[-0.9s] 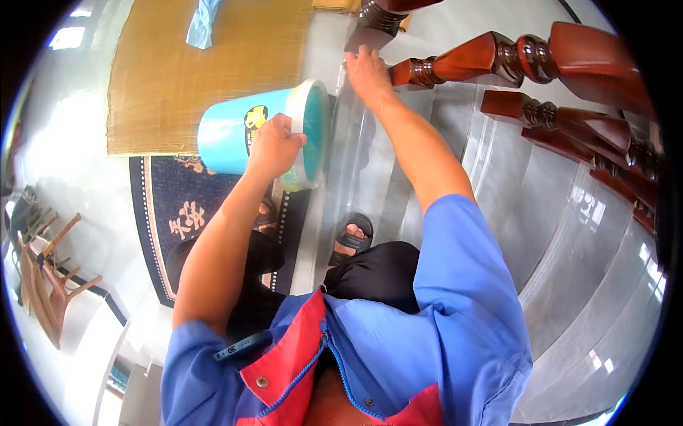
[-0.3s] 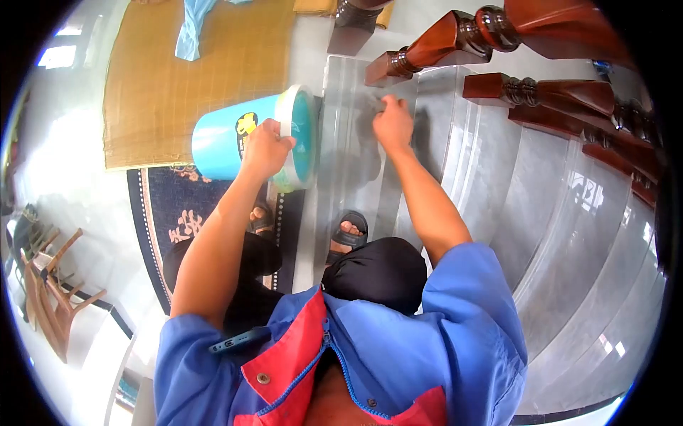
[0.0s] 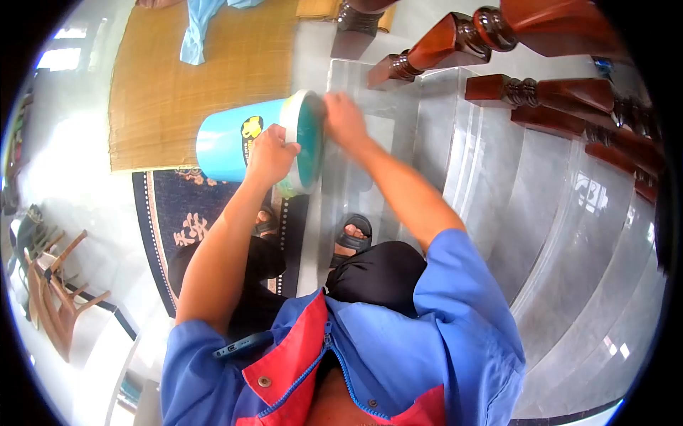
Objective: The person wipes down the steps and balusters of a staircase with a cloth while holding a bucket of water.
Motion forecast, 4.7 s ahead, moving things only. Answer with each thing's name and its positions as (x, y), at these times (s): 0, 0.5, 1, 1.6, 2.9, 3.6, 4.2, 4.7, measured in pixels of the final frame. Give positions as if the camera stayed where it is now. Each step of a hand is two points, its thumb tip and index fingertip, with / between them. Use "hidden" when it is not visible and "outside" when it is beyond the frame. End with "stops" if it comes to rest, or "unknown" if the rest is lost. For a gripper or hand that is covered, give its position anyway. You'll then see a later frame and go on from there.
light blue plastic bucket: (260, 142) (258, 150) (260, 154) (264, 165) (266, 193) (259, 172) (241, 138) (200, 156)
small gray cleaning cloth: (323, 115) (335, 131) (361, 138) (391, 147) (325, 204) (347, 159) (313, 121) (259, 187)
left hand: (294, 143)/(282, 135) (297, 152)/(282, 144) (295, 154)/(282, 147) (303, 171)/(290, 164) (301, 191)/(289, 187) (297, 168)/(286, 162) (285, 128)/(273, 125) (187, 197)/(184, 192)
right hand: (329, 111)/(327, 100) (346, 134)/(341, 125) (405, 76)/(410, 67) (387, 158)/(393, 148) (337, 194)/(340, 187) (361, 159)/(364, 146) (330, 134)/(329, 123) (265, 190)/(271, 168)

